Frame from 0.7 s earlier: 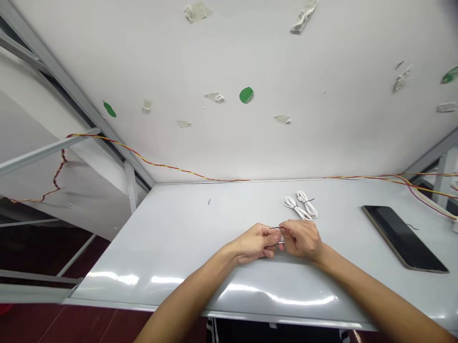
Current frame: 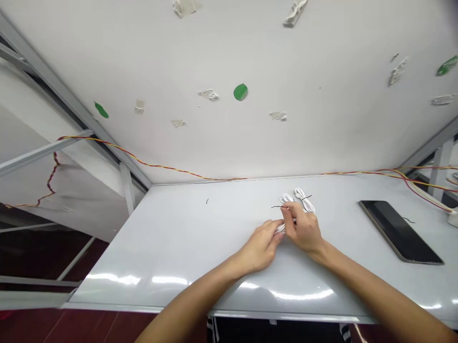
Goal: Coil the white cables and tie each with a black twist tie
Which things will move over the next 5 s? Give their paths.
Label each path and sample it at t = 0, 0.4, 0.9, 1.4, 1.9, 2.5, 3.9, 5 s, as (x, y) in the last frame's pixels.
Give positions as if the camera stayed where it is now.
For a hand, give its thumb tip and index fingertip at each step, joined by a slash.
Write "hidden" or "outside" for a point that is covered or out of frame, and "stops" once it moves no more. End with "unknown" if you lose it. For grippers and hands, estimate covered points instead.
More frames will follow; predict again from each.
white cable: (281, 228) (283, 225) (279, 218) (277, 216) (278, 219) (271, 211) (266, 219) (269, 220)
left hand: (282, 232)/(291, 231) (278, 226)/(287, 230) (275, 219)/(272, 204) (274, 218)/(271, 216) (274, 219)/(269, 219) (265, 214)/(261, 218) (266, 221)/(259, 222) (271, 219)/(270, 224)
right hand: (284, 210)/(281, 210) (283, 208)/(282, 210) (278, 219)/(275, 221) (274, 225)/(272, 224) (272, 224)/(268, 226) (272, 221)/(268, 221) (277, 223)/(267, 220) (275, 225)/(268, 219)

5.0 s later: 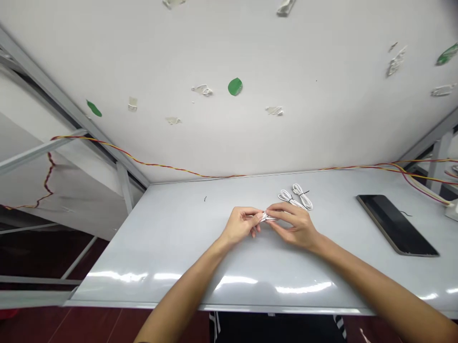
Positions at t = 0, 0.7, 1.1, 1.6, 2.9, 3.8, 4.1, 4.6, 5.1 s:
white cable: (266, 217) (268, 218) (268, 217) (262, 218) (267, 220) (269, 215) (269, 218) (274, 208) (312, 187)
black twist tie: hidden hidden hidden hidden hidden (269, 216) (267, 218) (274, 208) hidden
left hand: (268, 216)/(267, 221) (267, 220)/(273, 218) (266, 219)/(271, 218) (267, 217)/(272, 217) (268, 217)/(269, 219) (264, 210)/(268, 219) (265, 210)/(267, 222) (263, 209)/(265, 213) (262, 207)/(263, 210)
right hand: (272, 222)/(264, 216) (270, 219)/(267, 217) (269, 220)/(265, 215) (271, 218)/(262, 211) (268, 222)/(259, 214) (269, 218)/(266, 216) (267, 221)/(263, 218) (275, 209)/(274, 205) (312, 188)/(316, 187)

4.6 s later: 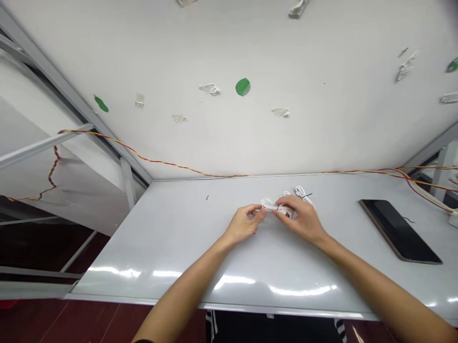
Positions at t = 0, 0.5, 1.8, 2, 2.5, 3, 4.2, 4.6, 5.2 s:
white cable: (277, 208) (315, 188) (316, 196) (316, 196) (316, 196) (316, 196) hidden (313, 190) (271, 213)
black twist tie: (278, 208) hidden (315, 195) (315, 195) (315, 195) (315, 195) hidden hidden (269, 212)
left hand: (266, 208)/(267, 213) (265, 206)/(265, 209) (260, 216)/(255, 198) (260, 218)/(255, 199) (260, 217)/(255, 199) (261, 218)/(255, 199) (257, 210)/(252, 197) (252, 204)/(252, 198) (269, 215)/(272, 211)
right hand: (278, 209)/(277, 205) (316, 189)/(319, 189) (262, 235)/(257, 207) (262, 235)/(258, 206) (261, 236)/(257, 207) (262, 238)/(257, 207) (288, 199)/(286, 186) (313, 191)/(315, 191) (270, 212)/(263, 207)

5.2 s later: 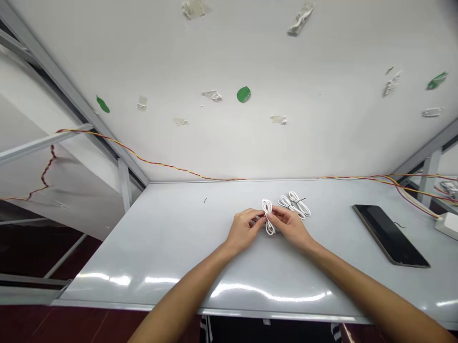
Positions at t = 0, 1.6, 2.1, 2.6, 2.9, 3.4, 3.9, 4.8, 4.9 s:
white cable: (268, 216) (265, 218) (269, 220) (285, 206) (277, 215) (311, 187) (319, 191) (269, 220) (269, 219)
black twist tie: (267, 215) (263, 217) (263, 214) (262, 211) (263, 216) (294, 205) (312, 197) (310, 201) (310, 201)
left hand: (266, 219)/(269, 214) (262, 216)/(265, 220) (263, 222)/(266, 225) (258, 211)/(258, 216) (261, 212)/(259, 218) (265, 218)/(265, 217) (266, 220)/(268, 219) (269, 222)/(269, 214) (270, 223)/(269, 216)
right hand: (268, 216)/(261, 210) (264, 224)/(257, 215) (262, 230)/(260, 227) (272, 215)/(266, 212) (266, 220)/(265, 221) (304, 190)/(306, 196) (314, 196)/(319, 198) (269, 225)/(263, 215) (269, 225)/(264, 213)

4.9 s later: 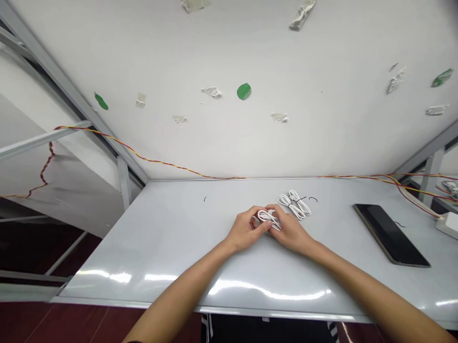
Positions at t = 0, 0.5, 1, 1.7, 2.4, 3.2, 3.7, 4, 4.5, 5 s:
white cable: (269, 219) (308, 183) (313, 197) (323, 198) stops
white cable: (300, 202) (300, 202) (300, 202) (285, 196) (261, 208) (266, 218) (270, 223) (270, 222) (269, 218) (282, 199)
black twist tie: (301, 198) (301, 198) (301, 198) (285, 197) (260, 208) (265, 217) (266, 222) (266, 220) (260, 218) (253, 199)
left hand: (270, 222)/(269, 216) (266, 219)/(266, 210) (267, 222)/(268, 214) (269, 220)/(267, 214) (260, 213)/(261, 215) (262, 220)/(264, 225) (267, 220)/(265, 228) (265, 221)/(266, 224) (261, 218)/(262, 222) (246, 202)/(245, 207)
right hand: (269, 225)/(264, 213) (309, 190)/(309, 182) (316, 190)/(321, 184) (285, 202)/(286, 202) (267, 222)/(264, 205) (273, 219)/(266, 206) (271, 224)/(269, 226) (273, 224)/(269, 226) (267, 223)/(261, 215) (282, 203)/(276, 196)

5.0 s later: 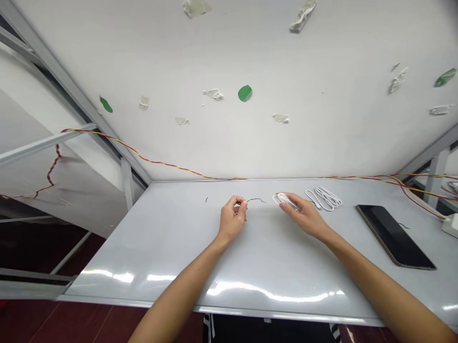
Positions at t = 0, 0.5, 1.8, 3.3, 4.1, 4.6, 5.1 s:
white cable: (283, 200) (305, 197) (309, 202) stops
white cable: (289, 207) (289, 207) (285, 205) (268, 218) (270, 222) (269, 227) (271, 228)
black twist tie: (255, 200) (267, 210) hidden hidden hidden hidden hidden
left hand: (248, 203)/(246, 207) (257, 210)/(255, 214) (265, 221)/(267, 217) (263, 220)/(268, 221) (270, 224)/(272, 229) (270, 230)/(274, 229) (270, 233)/(271, 235)
right hand: (283, 204)/(278, 197) (303, 199)/(305, 200) (286, 208)/(291, 206) (277, 210)/(269, 211) (277, 225)/(271, 224) (280, 233)/(262, 211) (282, 234)/(260, 214)

